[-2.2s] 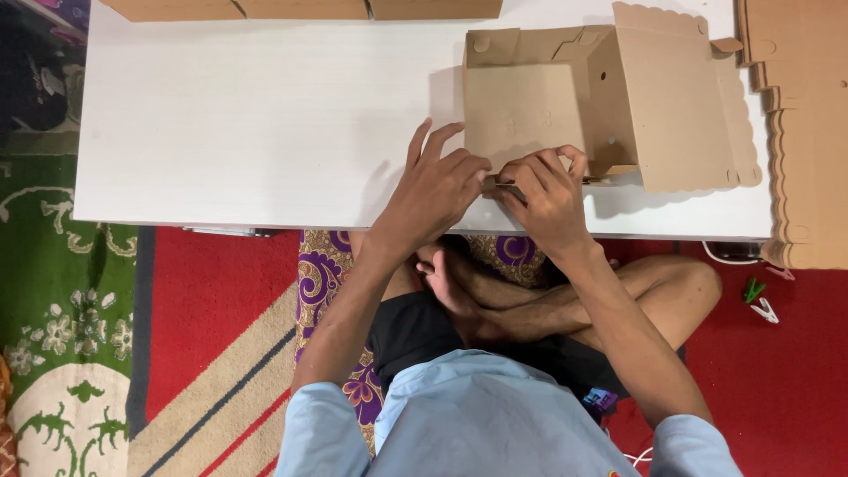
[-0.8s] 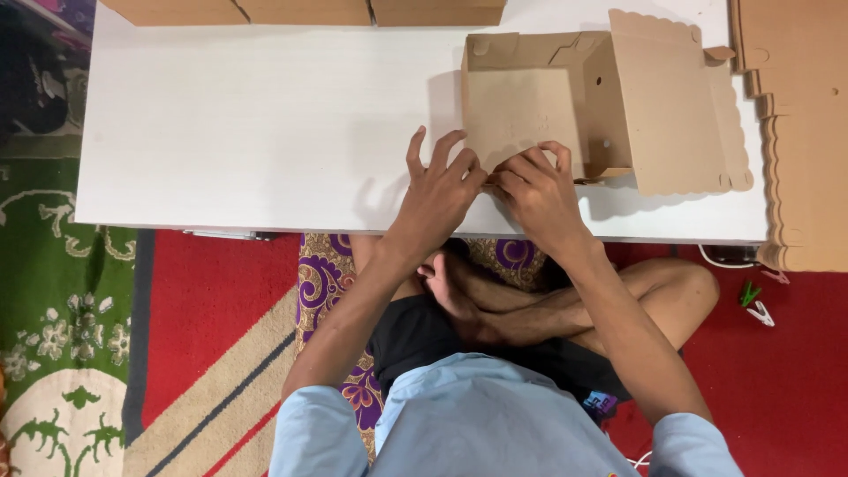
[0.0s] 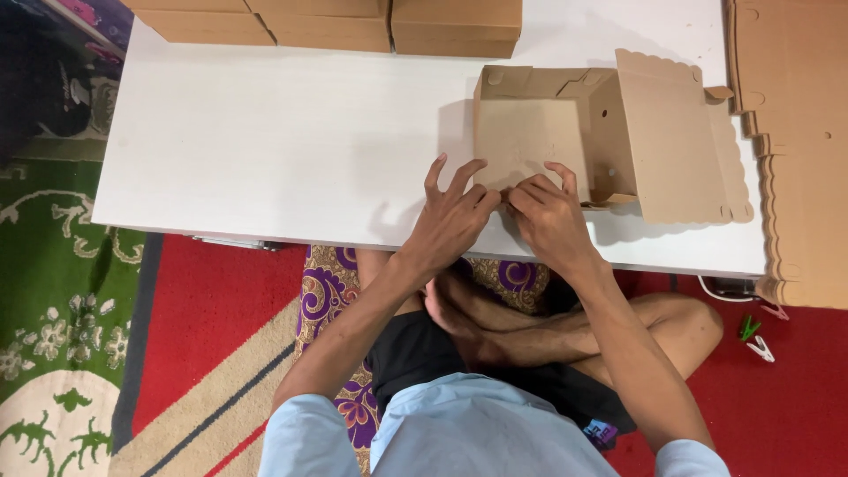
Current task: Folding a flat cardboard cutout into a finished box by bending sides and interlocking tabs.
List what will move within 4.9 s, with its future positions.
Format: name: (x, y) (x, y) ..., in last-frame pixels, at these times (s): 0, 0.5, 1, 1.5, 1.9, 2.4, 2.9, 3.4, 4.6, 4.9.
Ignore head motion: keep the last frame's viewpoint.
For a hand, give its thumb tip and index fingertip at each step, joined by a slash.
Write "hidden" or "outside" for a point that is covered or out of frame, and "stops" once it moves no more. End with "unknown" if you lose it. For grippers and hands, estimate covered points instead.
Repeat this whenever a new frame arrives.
brown cardboard box with scalloped lid: (607, 139) (587, 145) (539, 151) (529, 152) (526, 152) (521, 144) (521, 145) (518, 145) (517, 143) (516, 150)
left hand: (485, 199)/(487, 207) (464, 206)/(463, 211) (519, 215)/(524, 198) (498, 202)/(505, 199) (501, 201)/(507, 200) (503, 207)/(510, 206) (510, 225)/(514, 211) (502, 211)/(502, 206) (496, 208)/(494, 203) (412, 227)/(407, 210)
right hand: (512, 197)/(512, 210) (486, 206)/(486, 201) (543, 230)/(549, 222) (511, 212)/(515, 228) (514, 214)/(516, 230) (513, 208)/(518, 228) (522, 207)/(533, 204) (516, 209)/(515, 209) (515, 207)/(514, 204) (492, 214)/(503, 212)

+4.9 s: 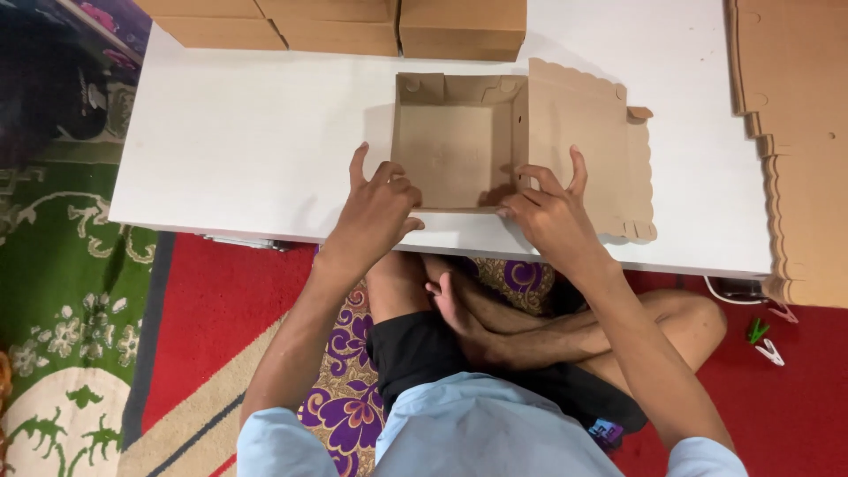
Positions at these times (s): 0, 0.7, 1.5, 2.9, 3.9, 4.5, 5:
brown cardboard box with scalloped lid: (521, 148) (469, 159) (420, 158) (414, 156) (395, 153) stops
left hand: (418, 223)/(413, 207) (365, 220)/(356, 216) (510, 231)/(519, 224) (505, 224)/(519, 221) (513, 227)/(514, 214) (511, 205)/(510, 196) (507, 196)/(512, 194)
right hand: (497, 211)/(508, 210) (517, 217)/(524, 180) (568, 228)/(566, 231) (571, 212)/(578, 185) (526, 214)/(526, 192) (525, 216)/(543, 197) (532, 213)/(547, 204)

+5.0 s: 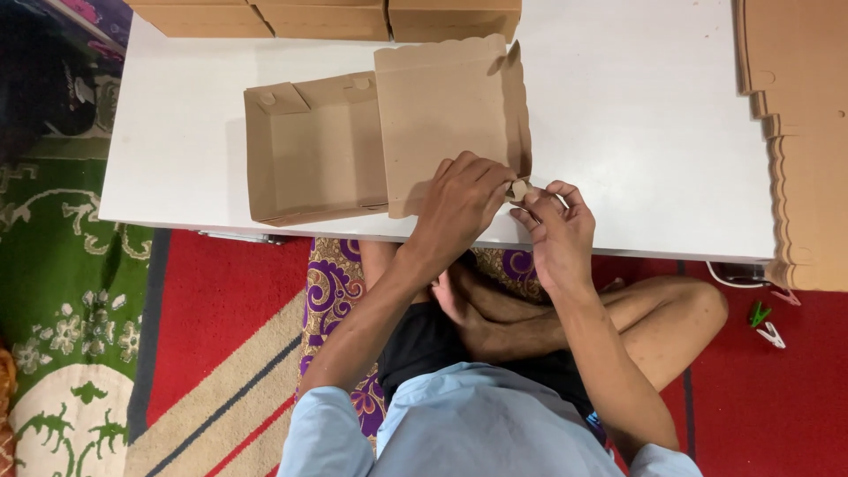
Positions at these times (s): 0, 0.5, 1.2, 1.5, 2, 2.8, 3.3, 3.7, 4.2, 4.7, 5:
brown cardboard box with scalloped lid: (386, 138) (386, 135) (387, 137) (380, 137) (382, 141) (384, 143) (383, 144) (382, 143) (379, 143) (424, 177) (514, 182)
left hand: (505, 183)/(510, 181) (508, 188)/(512, 184) (517, 208)/(516, 193) (513, 201)/(505, 194) (509, 208)/(508, 198) (505, 212)/(501, 211) (505, 211)/(500, 207) (506, 213)/(505, 205) (504, 222)/(501, 217) (517, 258)/(498, 276) (535, 321)/(537, 315)
right hand: (532, 200)/(547, 190) (530, 198)/(547, 198) (528, 195)/(541, 196) (520, 200)/(528, 192) (526, 201)/(527, 200) (512, 216)/(519, 214) (510, 215)/(513, 213) (512, 214)/(511, 212) (539, 163)/(533, 135) (552, 134)/(548, 133) (662, 201)/(664, 202)

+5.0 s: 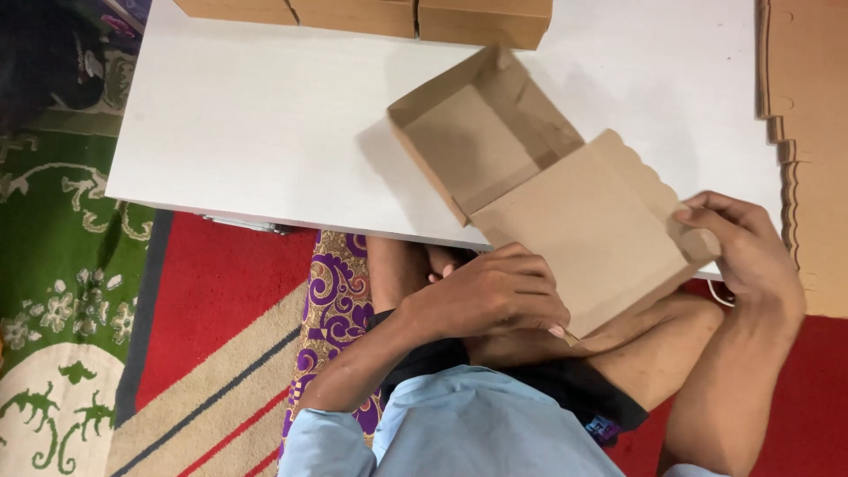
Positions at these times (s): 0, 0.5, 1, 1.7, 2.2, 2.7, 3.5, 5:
brown cardboard box with scalloped lid: (537, 188) (631, 145) (586, 117) (586, 109) (591, 103) (592, 97) (595, 93) (585, 106)
left hand: (559, 329)/(558, 323) (450, 173)/(494, 142) (491, 202)/(498, 187) (483, 197)/(491, 191) (480, 188)/(480, 176) (472, 182)/(479, 177) (473, 184)/(487, 180) (466, 177)/(461, 179)
right hand: (680, 216)/(682, 218) (654, 269)/(654, 268) (494, 226)/(493, 230) (491, 202)/(479, 218) (488, 194)/(477, 216) (485, 181)/(477, 213) (484, 184)/(474, 208) (512, 169)/(510, 173)

